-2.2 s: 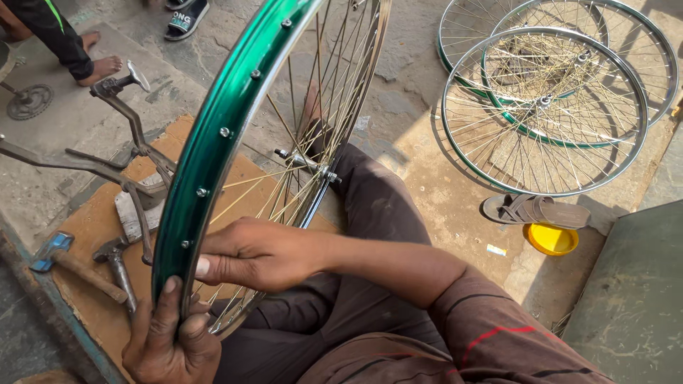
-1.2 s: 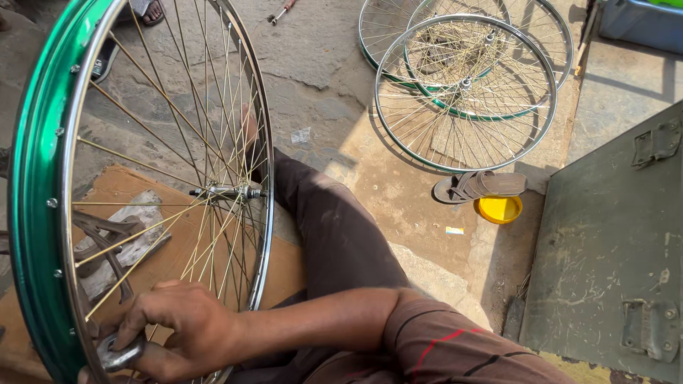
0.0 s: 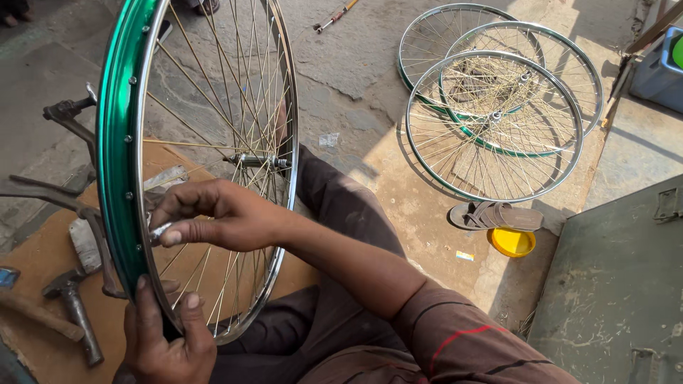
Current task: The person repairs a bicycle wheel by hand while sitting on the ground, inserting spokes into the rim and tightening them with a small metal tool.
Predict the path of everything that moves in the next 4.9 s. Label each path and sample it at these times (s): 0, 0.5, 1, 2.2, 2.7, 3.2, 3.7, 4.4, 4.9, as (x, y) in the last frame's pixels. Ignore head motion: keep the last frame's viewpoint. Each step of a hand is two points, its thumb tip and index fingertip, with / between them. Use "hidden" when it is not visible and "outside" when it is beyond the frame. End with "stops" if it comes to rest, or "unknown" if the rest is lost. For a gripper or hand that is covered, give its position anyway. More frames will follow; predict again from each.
green-rimmed bicycle wheel: (208, 160) (217, 182) (208, 191) (217, 195) (205, 189) (210, 187) (217, 187) (222, 186) (226, 187)
small metal spoke wrench: (160, 230) (170, 259) (157, 263) (158, 273) (150, 237) (149, 266) (149, 279) (157, 281) (169, 281)
left hand: (188, 304)/(140, 282) (177, 300)/(144, 270) (163, 306)/(134, 277) (158, 309)/(133, 280) (172, 325)/(129, 302) (143, 321)/(112, 286) (146, 330)/(116, 304) (161, 334)/(135, 307) (172, 339)/(146, 310)
right hand: (170, 237)/(161, 227) (172, 253)/(150, 247) (159, 292)/(142, 255) (159, 290)/(149, 272) (165, 248)/(157, 223) (161, 264)/(144, 247) (171, 289)/(139, 266) (169, 277)/(165, 251) (168, 308)/(150, 269)

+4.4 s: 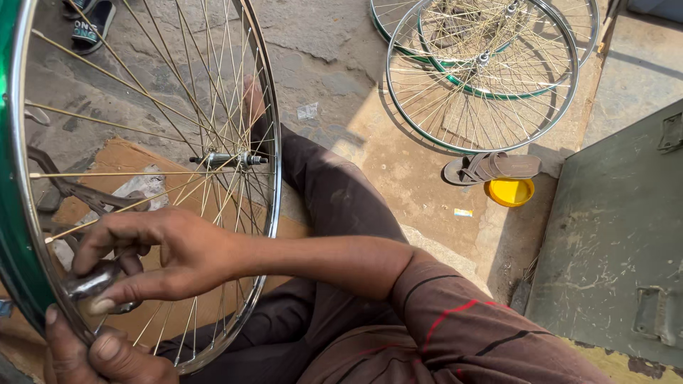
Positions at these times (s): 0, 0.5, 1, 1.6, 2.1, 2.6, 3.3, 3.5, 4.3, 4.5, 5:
green-rimmed bicycle wheel: (155, 165) (160, 166) (165, 159) (164, 167) (166, 171) (180, 178) (172, 169) (197, 171) (173, 171) (158, 176) (145, 176)
small metal spoke wrench: (94, 286) (112, 283) (85, 255) (79, 298) (94, 296) (123, 315) (111, 326) (111, 321) (111, 301) (61, 314) (10, 321)
left hand: (108, 344)/(72, 320) (124, 347)/(86, 321) (144, 321)/(82, 325) (92, 324)/(62, 322) (96, 341)/(57, 324) (115, 351)/(82, 328) (121, 343)/(91, 320) (121, 332)/(89, 309) (97, 340)/(61, 324) (89, 343)/(57, 329) (58, 334)/(28, 323)
right hand: (108, 280)/(99, 251) (117, 313)/(85, 273) (104, 274)/(98, 248) (115, 292)/(90, 270) (108, 319)/(93, 295) (143, 332)/(118, 325) (137, 347)/(98, 332) (160, 357)/(115, 335) (111, 324)/(81, 295) (78, 343)/(35, 315) (19, 346)/outside

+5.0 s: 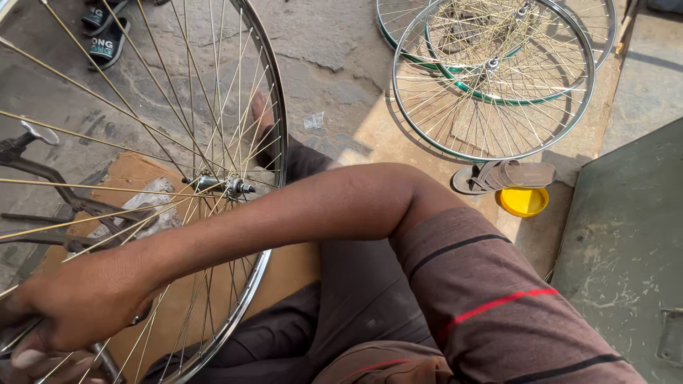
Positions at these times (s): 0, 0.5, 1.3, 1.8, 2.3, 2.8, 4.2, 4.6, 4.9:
green-rimmed bicycle wheel: (155, 183) (151, 179) (155, 179) (162, 180) (162, 188) (116, 214) (118, 264) (110, 305) (117, 308)
small metal spoke wrench: (16, 339) (35, 321) (67, 329) (65, 334) (59, 337) (69, 345) (34, 325) outside outside
left hand: (73, 341)/(46, 330) (113, 336)/(62, 336) (62, 334)/(97, 310) (85, 339)/(81, 323) (68, 348)/(56, 330) outside/(26, 372) outside outside outside
right hand: (23, 365)/outside (52, 315)/(6, 288) (84, 339)/(60, 310) (72, 328)/(49, 295) (71, 382)/(55, 330) (80, 357)/(33, 318) (39, 323)/(16, 313) (61, 377)/outside outside

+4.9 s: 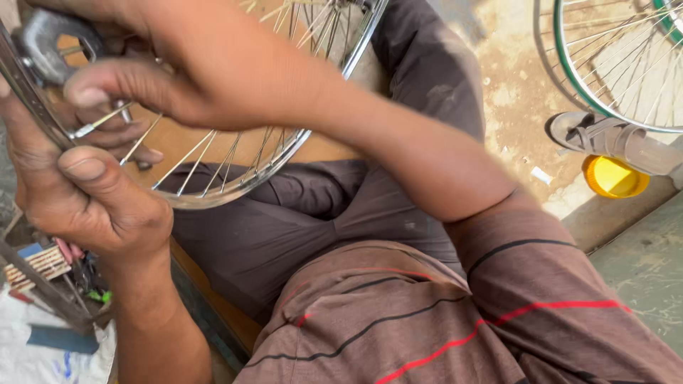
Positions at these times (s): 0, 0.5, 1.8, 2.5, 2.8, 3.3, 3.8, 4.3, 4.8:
green-rimmed bicycle wheel: (213, 64) outside outside outside outside outside outside outside outside
small metal spoke wrench: (59, 48) (156, 39) outside (178, 18) (204, 39) (223, 47) (219, 45) (191, 36) (162, 38)
left hand: (91, 160)/(30, 88) (133, 113)/(82, 44) (228, 90)/(168, 10) (163, 96)/(129, 25) (174, 96)/(145, 32) (196, 107)/(173, 61) (196, 114)/(168, 57) (178, 111)/(150, 56) (153, 116)/(121, 59)
right hand: (107, 105)/(63, 47) (140, 45)/(147, 6) outside (198, 68)/(155, 11) (185, 27)/outside (199, 64)/outside (195, 27)/outside (179, 89)/(166, 5) (172, 87)/(142, 11)

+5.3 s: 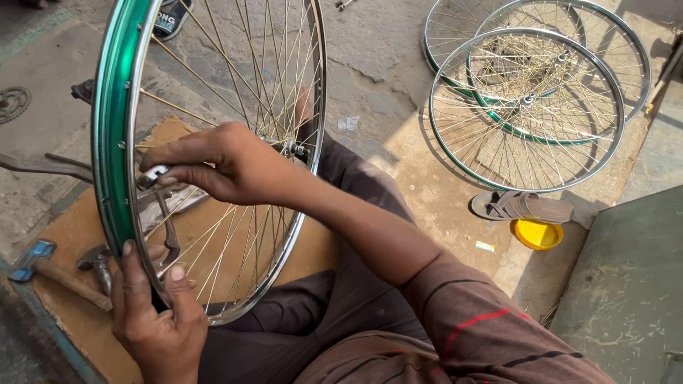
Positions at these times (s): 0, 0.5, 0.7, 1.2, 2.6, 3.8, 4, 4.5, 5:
green-rimmed bicycle wheel: (219, 144) (223, 153) (229, 154) (223, 155) (227, 142) (199, 146) (199, 154) (205, 149) (216, 157)
small metal spoke wrench: (153, 176) (153, 217) (166, 235) (175, 227) (210, 207) (159, 224) (150, 231) (189, 231) (185, 254)
left hand: (173, 268)/(125, 242) (164, 275)/(131, 235) (164, 274)/(131, 239) (173, 271)/(140, 244) (190, 268)/(162, 233) (142, 264)/(118, 232) (133, 262)/(110, 229) (157, 270)/(135, 238) (167, 294)/(143, 261)
right hand: (175, 182)/(147, 157) (165, 224)/(146, 204) (178, 242)/(162, 216) (156, 242)/(143, 207) (177, 209)/(195, 197) (140, 231)/(128, 220) (153, 240)/(129, 215) (186, 246)/(182, 229) (193, 273)/(168, 250)

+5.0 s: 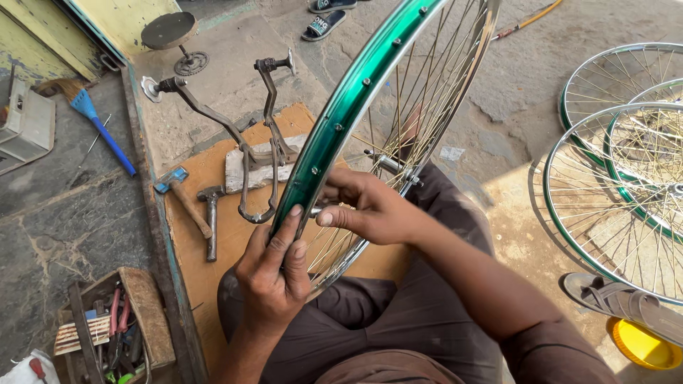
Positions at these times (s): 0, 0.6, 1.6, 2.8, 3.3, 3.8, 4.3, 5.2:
green-rimmed bicycle wheel: (379, 139) (389, 112) (387, 126) (383, 137) (384, 149) (375, 143) (371, 152) (386, 149)
small metal spoke wrench: (318, 210) (337, 191) (330, 187) (345, 180) (326, 192) (307, 188) (319, 204) (331, 212)
left hand: (303, 235)/(296, 202) (322, 218)/(304, 180) (311, 224)/(306, 187) (318, 218)/(305, 181) (297, 230)/(290, 197) (291, 230)/(278, 197) (301, 242)/(287, 209) (322, 246)/(310, 213)
right hand: (320, 228)/(305, 202) (330, 194)/(341, 159) (308, 197)/(303, 179) (337, 196)/(339, 154) (327, 195)/(306, 178) (305, 202)/(294, 166) (325, 213)/(320, 176) (323, 214)/(326, 181)

